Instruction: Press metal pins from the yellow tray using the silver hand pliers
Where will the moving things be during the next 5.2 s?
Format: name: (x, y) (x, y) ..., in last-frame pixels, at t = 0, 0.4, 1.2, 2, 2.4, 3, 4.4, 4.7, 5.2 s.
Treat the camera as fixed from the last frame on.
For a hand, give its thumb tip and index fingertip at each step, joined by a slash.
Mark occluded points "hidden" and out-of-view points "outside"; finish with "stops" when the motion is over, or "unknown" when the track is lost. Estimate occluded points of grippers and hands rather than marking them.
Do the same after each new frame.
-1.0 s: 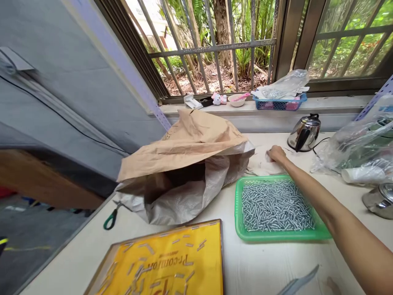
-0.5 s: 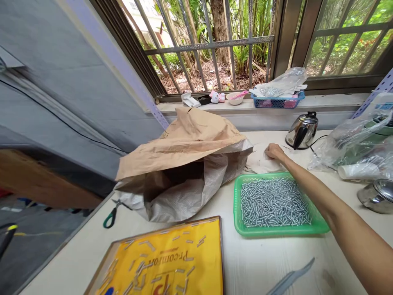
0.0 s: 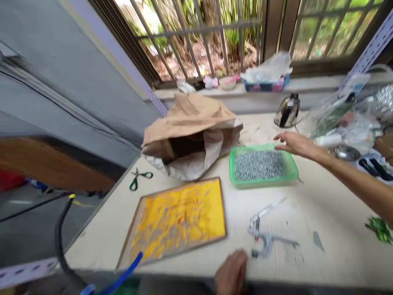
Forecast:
silver hand pliers: (265, 234) (264, 226) (260, 229) (261, 229) (274, 225) (271, 228) (266, 238) stops
small metal pin: hidden (257, 238) (255, 244) (254, 245) hidden hidden hidden hidden hidden
small metal pin: hidden hidden hidden hidden hidden hidden hidden (207, 227) (253, 245)
left hand: (244, 263)/(248, 259) (257, 237)/(254, 240) (263, 246)/(253, 253) (256, 241)/(252, 244) (276, 237)/(278, 213) (279, 234)/(280, 221) (203, 228)/(201, 236) (207, 230)/(207, 230) (257, 244)/(250, 249)
right hand: (274, 147)/(273, 142) (288, 233)/(285, 233) (285, 243)/(279, 232) (283, 236)/(281, 223) (285, 240)/(279, 214) (283, 239)/(282, 222) (275, 192)/(268, 183) (280, 239)/(274, 232) (281, 242)/(279, 248)

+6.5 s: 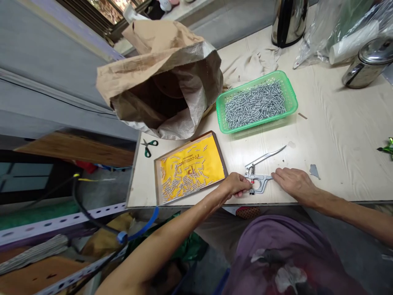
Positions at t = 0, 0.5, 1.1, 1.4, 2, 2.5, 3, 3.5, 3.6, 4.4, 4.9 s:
silver hand pliers: (260, 173) (261, 174) (261, 175) (261, 175) (270, 171) (274, 173) (274, 169) (262, 171) (260, 171) stops
left hand: (251, 187)/(249, 189) (253, 190)/(252, 191) (253, 188)/(252, 190) (254, 188)/(252, 190) (269, 181)/(267, 169) (277, 177)/(276, 169) (279, 174)/(276, 162) (249, 183)/(247, 188) (255, 183)/(251, 188) (246, 185)/(246, 187) (194, 131)/(198, 133)
right hand: (280, 173)/(277, 179) (280, 173)/(278, 180) (277, 178)/(270, 152) (278, 178)/(271, 153) (279, 176)/(276, 163) (281, 173)/(281, 171) (282, 171)/(278, 164) (275, 176)/(270, 170) (274, 174)/(268, 171) (280, 171)/(266, 174) (279, 172)/(269, 174)

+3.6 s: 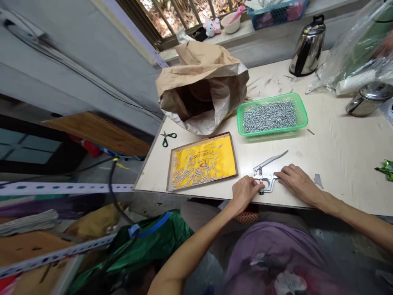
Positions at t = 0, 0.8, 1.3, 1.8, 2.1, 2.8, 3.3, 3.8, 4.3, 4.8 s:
small metal pin: hidden hidden hidden hidden hidden (259, 182) (260, 186) (260, 187) (261, 190) (261, 191)
left hand: (262, 185)/(257, 189) (253, 184)/(252, 187) (220, 128)/(222, 131) (218, 144)/(221, 148) (217, 146)/(219, 149) (263, 181)/(257, 185) (264, 183)/(259, 189) (261, 185)/(259, 189) (262, 190)/(259, 192) (263, 190)/(261, 195)

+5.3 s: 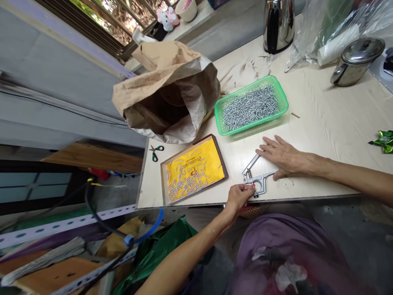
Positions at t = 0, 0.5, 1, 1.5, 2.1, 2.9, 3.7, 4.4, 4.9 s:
silver hand pliers: (258, 173) (259, 173) (268, 169) (268, 171) (258, 166) (254, 164) (257, 170) stops
small metal pin: hidden hidden hidden hidden hidden hidden (242, 179) (250, 179) (250, 180)
left hand: (259, 185)/(254, 193) (255, 186)/(252, 195) (270, 177)/(268, 157) (268, 173)/(268, 172) (281, 182)/(280, 170) (217, 165)/(219, 167) (239, 179)/(240, 178) (250, 178)/(248, 184) (252, 179)/(248, 185)
right hand: (270, 177)/(256, 152) (271, 175)/(268, 159) (277, 177)/(268, 158) (273, 167)/(275, 171) (273, 145)/(273, 147) (255, 178)/(252, 179) (248, 122)/(243, 119) (280, 172)/(275, 178) (272, 173)/(270, 170)

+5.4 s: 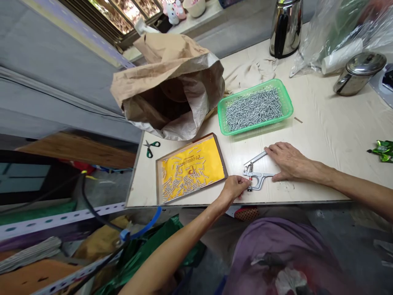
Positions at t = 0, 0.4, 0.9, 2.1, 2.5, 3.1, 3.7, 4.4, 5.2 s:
silver hand pliers: (259, 170) (259, 171) (269, 168) (258, 172) (251, 173) (256, 177) (259, 172) stops
small metal pin: hidden hidden hidden hidden hidden hidden (244, 177) (250, 183) (250, 185)
left hand: (253, 181)/(249, 187) (250, 181)/(247, 187) (268, 176)/(269, 158) (252, 176)/(253, 169) (202, 164)/(203, 166) (201, 169)/(206, 171) (238, 179)/(241, 180) (251, 180)/(249, 184) (254, 184)/(249, 189)
right hand: (269, 177)/(263, 152) (271, 175)/(270, 160) (276, 175)/(273, 158) (266, 163)/(267, 162) (261, 178)/(253, 177) (242, 143)/(236, 142) (276, 176)/(276, 180) (282, 175)/(276, 181) (270, 178)/(264, 155)

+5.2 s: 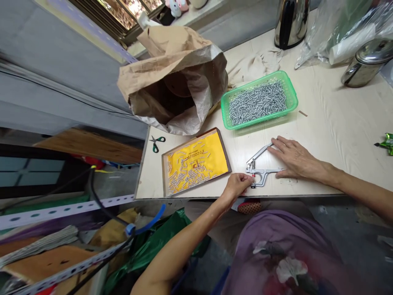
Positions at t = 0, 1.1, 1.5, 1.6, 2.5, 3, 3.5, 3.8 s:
silver hand pliers: (262, 166) (267, 165) (274, 165) (273, 167) (262, 168) (259, 168) (264, 158) (265, 158)
left hand: (258, 178)/(252, 182) (266, 174)/(265, 165) (273, 171)/(273, 160) (274, 170)/(274, 166) (258, 175)/(259, 166) (208, 153)/(211, 157) (252, 166)/(251, 168) (259, 168)/(256, 172)
right hand: (274, 172)/(268, 149) (277, 169)/(277, 157) (279, 168)/(279, 160) (278, 167)/(279, 165) (268, 160)/(269, 161) (270, 171)/(271, 174) (273, 161)/(275, 163) (275, 161)/(276, 163)

